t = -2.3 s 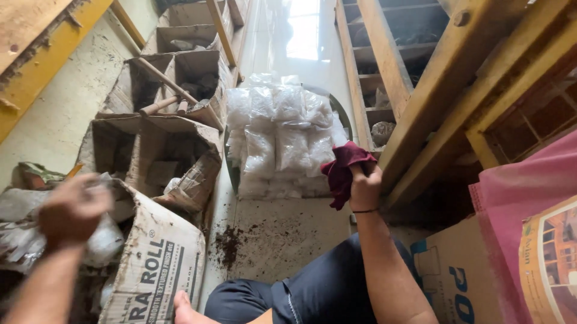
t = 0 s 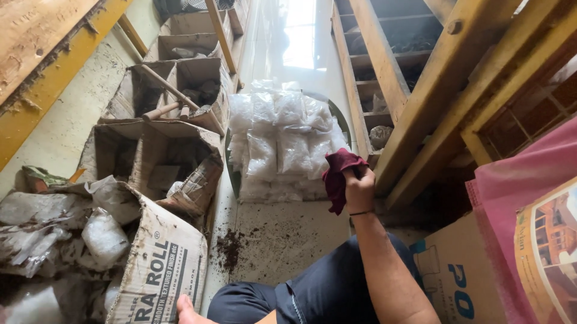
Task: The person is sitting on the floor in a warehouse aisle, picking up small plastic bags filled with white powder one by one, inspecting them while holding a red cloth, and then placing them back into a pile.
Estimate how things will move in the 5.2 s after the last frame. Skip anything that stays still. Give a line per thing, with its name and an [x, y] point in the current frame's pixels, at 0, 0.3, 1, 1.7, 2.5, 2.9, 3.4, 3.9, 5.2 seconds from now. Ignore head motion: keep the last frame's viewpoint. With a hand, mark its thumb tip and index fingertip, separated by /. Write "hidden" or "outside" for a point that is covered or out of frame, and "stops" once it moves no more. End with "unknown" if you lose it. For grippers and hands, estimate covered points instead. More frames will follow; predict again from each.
dark red cloth: [340, 175] [332, 178] [298, 197] [284, 187] [272, 212] [288, 192] [289, 203] [298, 193] [248, 224]
small plastic bag of white powder: hidden [32, 222] [230, 181] [266, 215] [252, 200] [262, 204] [269, 214] [250, 209] [251, 221]
right hand: [342, 164]/[342, 165] [335, 171]/[336, 166] [299, 186]/[293, 180] [268, 210]/[280, 189] [276, 224]/[276, 230] [277, 195]/[284, 196] [271, 205]/[278, 205] [298, 180]/[299, 190] [254, 233]/[261, 234]

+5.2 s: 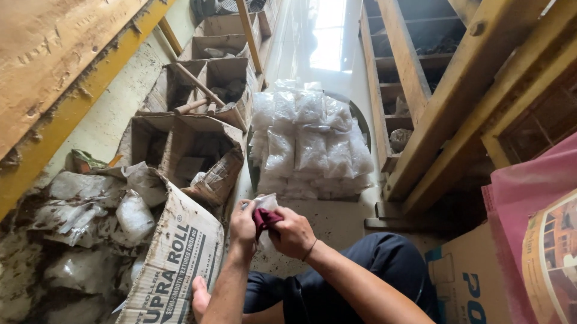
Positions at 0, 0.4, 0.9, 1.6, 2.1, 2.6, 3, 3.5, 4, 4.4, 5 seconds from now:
dark red cloth: [264, 219] [257, 236] [262, 234] [290, 191] [285, 198] [281, 199] [280, 205] [296, 199] [301, 208] [303, 212] [287, 201]
small plastic bag of white powder: [267, 216] [256, 218] [266, 215] [278, 216] [282, 227] [273, 222] [274, 230] [283, 228] [286, 227] [286, 210] [282, 217]
left hand: [253, 200]/[255, 205] [240, 202]/[244, 205] [248, 204]/[249, 211] [264, 196]/[266, 203] [270, 198]/[275, 207] [258, 196]/[262, 204] [263, 202]/[272, 209] [278, 203]/[281, 208] [288, 206]/[286, 208] [281, 203]/[272, 213] [265, 200]/[277, 184]
right hand: [270, 228]/[276, 229] [266, 244]/[275, 243] [269, 245]/[274, 244] [289, 203]/[294, 203] [287, 211]/[288, 210] [288, 211]/[287, 214] [278, 212]/[284, 212] [297, 195]/[301, 204] [291, 197]/[299, 211] [300, 196]/[297, 201] [285, 203]/[291, 210]

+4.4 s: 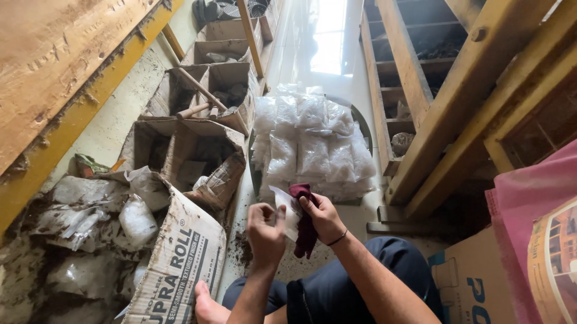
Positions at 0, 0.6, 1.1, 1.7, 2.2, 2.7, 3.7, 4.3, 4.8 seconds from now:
dark red cloth: [304, 214] [288, 203] [279, 219] [294, 194] [282, 210] [291, 197] [286, 205] [280, 226] [282, 217]
small plastic bag of white powder: [288, 212] [283, 219] [283, 202] [289, 223] [286, 223] [289, 228] [276, 211] [275, 204] [274, 199]
left hand: [282, 206]/[274, 216] [266, 202]/[279, 187] [269, 203]/[283, 183] [270, 209]/[281, 187] [261, 209]/[273, 191] [267, 209]/[280, 194] [247, 205]/[256, 185] [237, 198]/[246, 178] [275, 205]/[283, 200]
right hand: [301, 198]/[298, 203] [286, 205]/[292, 212] [272, 232]/[276, 229] [292, 198]/[298, 203] [282, 214]/[287, 216] [292, 201]/[296, 204] [285, 207]/[293, 214] [287, 229]/[297, 226] [278, 223]/[286, 223]

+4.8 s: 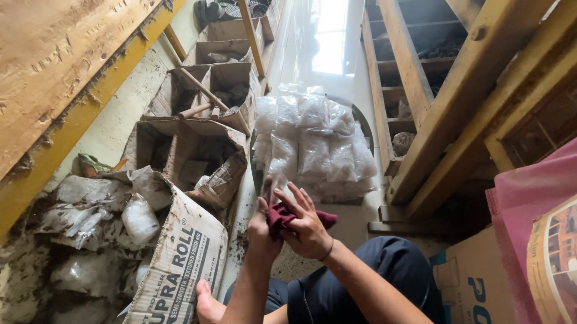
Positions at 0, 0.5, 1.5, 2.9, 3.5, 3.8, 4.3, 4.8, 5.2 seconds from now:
dark red cloth: [284, 218] [305, 200] [300, 209] [311, 188] [311, 210] [323, 204] [303, 208] [306, 206] [307, 212]
small plastic bag of white powder: [276, 200] [277, 206] [258, 200] [286, 229] [294, 231] [292, 221] [286, 229] stops
left hand: [277, 205]/[284, 200] [235, 199]/[241, 177] [244, 201]/[245, 191] [273, 198]/[284, 212] [300, 212]/[301, 202] [290, 203]/[291, 203] [291, 205]/[286, 203] [297, 207]/[292, 202] [297, 206]/[290, 201]
right hand: [279, 223]/[288, 224] [299, 196]/[297, 200] [302, 198]/[295, 198] [305, 190]/[309, 198] [292, 202]/[302, 216] [328, 176]/[325, 194] [296, 211]/[306, 209] [300, 217]/[306, 208] [297, 217]/[302, 210]

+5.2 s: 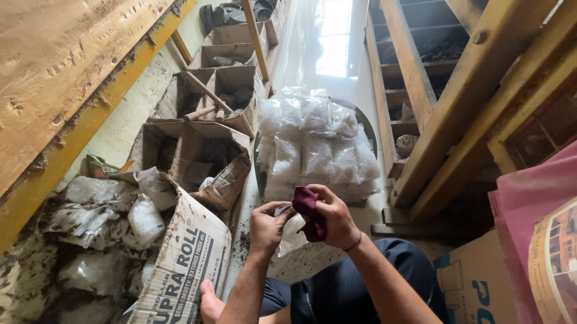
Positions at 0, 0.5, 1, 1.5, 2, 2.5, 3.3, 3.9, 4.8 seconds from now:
dark red cloth: [309, 212] [309, 209] [324, 226] [315, 228] [318, 222] [320, 226] [321, 224] [341, 201] [329, 212]
small plastic bag of white powder: [290, 232] [292, 231] [295, 238] [294, 239] [297, 241] [294, 237] [292, 240] [297, 226] [298, 214]
left hand: [300, 206]/[293, 201] [301, 214]/[298, 204] [304, 214]/[308, 213] [297, 212]/[304, 213] [300, 206]/[307, 206] [297, 199]/[304, 210] [296, 196]/[304, 209] [273, 187]/[293, 186] [260, 175]/[282, 171]
right hand: [299, 217]/[305, 210] [306, 218]/[317, 209] [309, 234]/[318, 226] [308, 235]/[317, 228] [316, 235]/[322, 229] [311, 229]/[320, 229] [315, 223]/[320, 221] [327, 188]/[332, 189] [322, 194]/[321, 191]

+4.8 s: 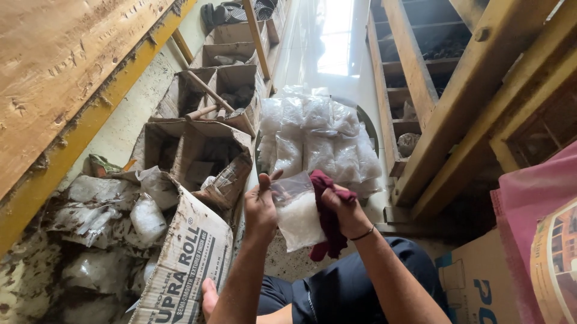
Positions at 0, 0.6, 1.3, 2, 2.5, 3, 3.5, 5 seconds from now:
dark red cloth: [330, 212] [337, 204] [384, 179] [377, 181] [365, 187] [359, 189] [355, 189] [72, 220]
small plastic bag of white powder: [299, 214] [311, 189] [289, 159] [292, 147] stops
left hand: [261, 175]/[283, 171] [314, 209]/[302, 190] [289, 167]/[283, 171] [286, 175]/[280, 168] [283, 230]/[278, 243] [297, 239]/[291, 220] [302, 228]/[297, 224] [45, 224]/[39, 220]
right hand: [324, 194]/[322, 190] [310, 196]/[320, 178] [393, 154]/[385, 160] [381, 158]/[371, 164] [366, 165]/[361, 170] [357, 169]/[353, 174] [349, 173]/[349, 174] [315, 203]/[313, 191]

